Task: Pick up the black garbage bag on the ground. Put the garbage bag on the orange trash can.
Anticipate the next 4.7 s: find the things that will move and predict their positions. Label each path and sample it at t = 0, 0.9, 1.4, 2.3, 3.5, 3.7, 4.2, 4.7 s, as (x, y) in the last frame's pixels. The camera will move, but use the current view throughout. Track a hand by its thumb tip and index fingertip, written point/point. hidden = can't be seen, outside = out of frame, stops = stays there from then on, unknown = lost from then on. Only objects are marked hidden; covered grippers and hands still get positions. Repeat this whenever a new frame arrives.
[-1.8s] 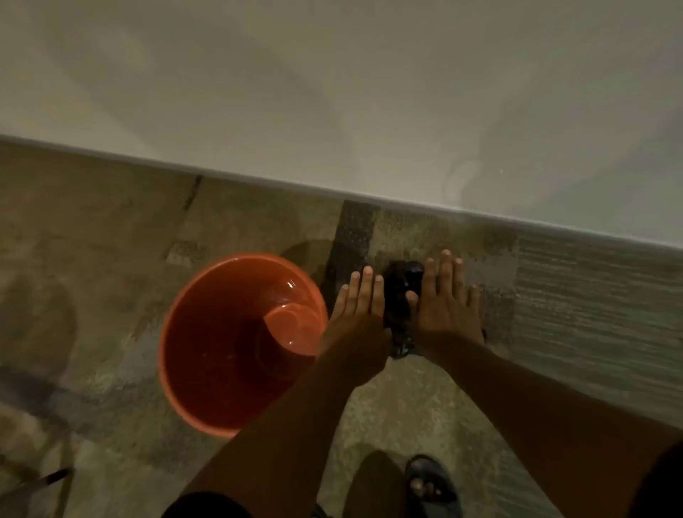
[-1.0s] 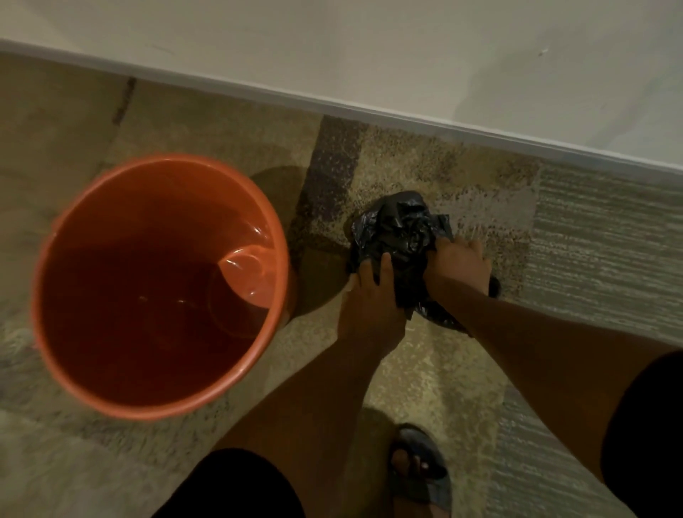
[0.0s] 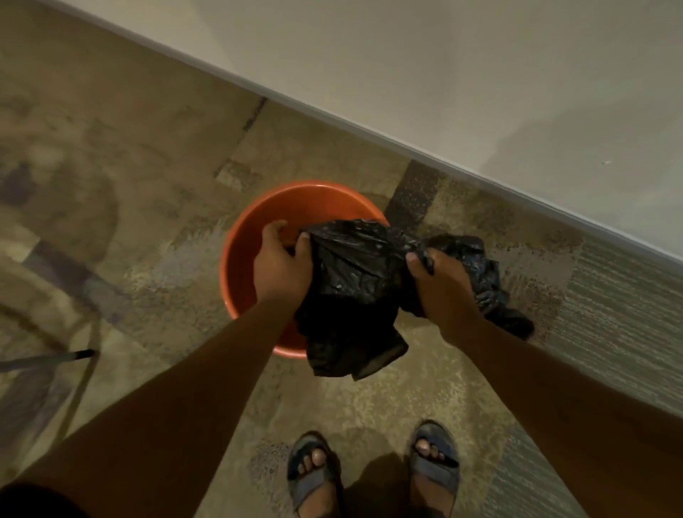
black garbage bag: (354, 288) (324, 277) (320, 256) (241, 223) (201, 307) (215, 299) (257, 262) (295, 230)
left hand: (299, 232)/(287, 226) (293, 232)/(307, 231) (318, 274)/(315, 252) (143, 125)/(158, 145) (148, 280)/(169, 288) (146, 283)/(112, 266) (231, 221)/(226, 213) (238, 202)/(238, 207)
right hand: (409, 252)/(412, 269) (359, 319)/(342, 305) (332, 200)/(342, 195) (313, 197)/(281, 203) (265, 275)/(260, 273) (300, 244)/(299, 240) (294, 185)/(288, 190) (334, 159)/(362, 191)

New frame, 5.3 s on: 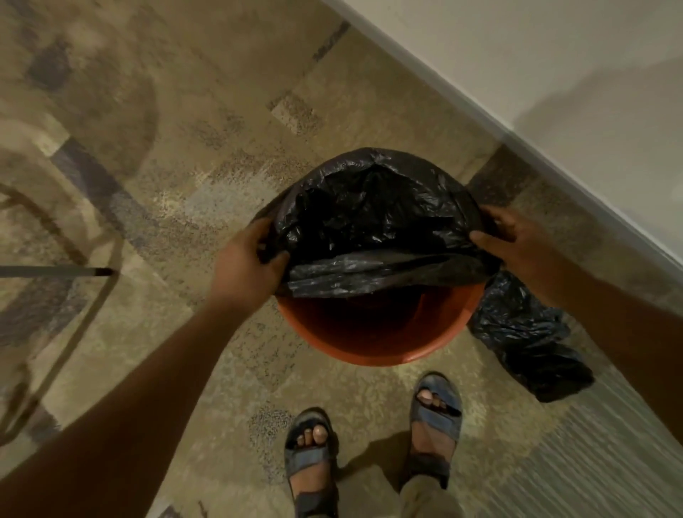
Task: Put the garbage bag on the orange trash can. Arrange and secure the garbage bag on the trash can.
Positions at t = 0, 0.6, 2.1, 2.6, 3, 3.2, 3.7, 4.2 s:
black garbage bag: (379, 224) (381, 256) (385, 263) (385, 267) (384, 253) (385, 257) (382, 263) (382, 270)
left hand: (285, 255)/(275, 223) (326, 348)/(335, 359) (297, 336)/(305, 331) (259, 272)/(303, 273) (375, 286)/(379, 283) (377, 291)/(388, 274) (354, 278)/(356, 252) (282, 263)/(264, 244)
right hand: (469, 236)/(465, 214) (482, 309)/(477, 282) (452, 350)/(438, 348) (517, 286)/(465, 279) (407, 288)/(393, 282) (398, 272)/(388, 266) (402, 252)/(401, 256) (490, 260)/(500, 261)

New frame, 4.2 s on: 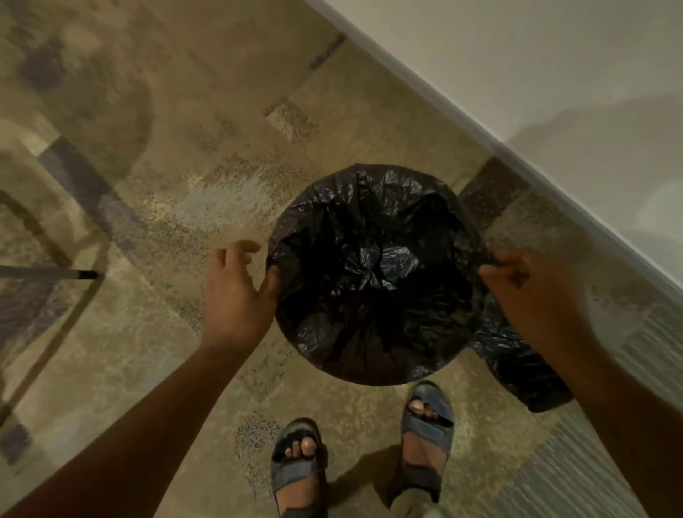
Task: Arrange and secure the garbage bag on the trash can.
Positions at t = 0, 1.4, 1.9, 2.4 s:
black garbage bag: (377, 273) (412, 84) (419, 69) (425, 75)
orange trash can: (377, 278) (411, 95) (417, 81) (424, 85)
left hand: (276, 265)/(257, 245) (319, 79)/(321, 99) (322, 71)/(325, 90) (335, 58)/(315, 73)
right hand: (484, 265)/(494, 266) (490, 85)/(494, 97) (496, 78)/(499, 82) (498, 68)/(529, 68)

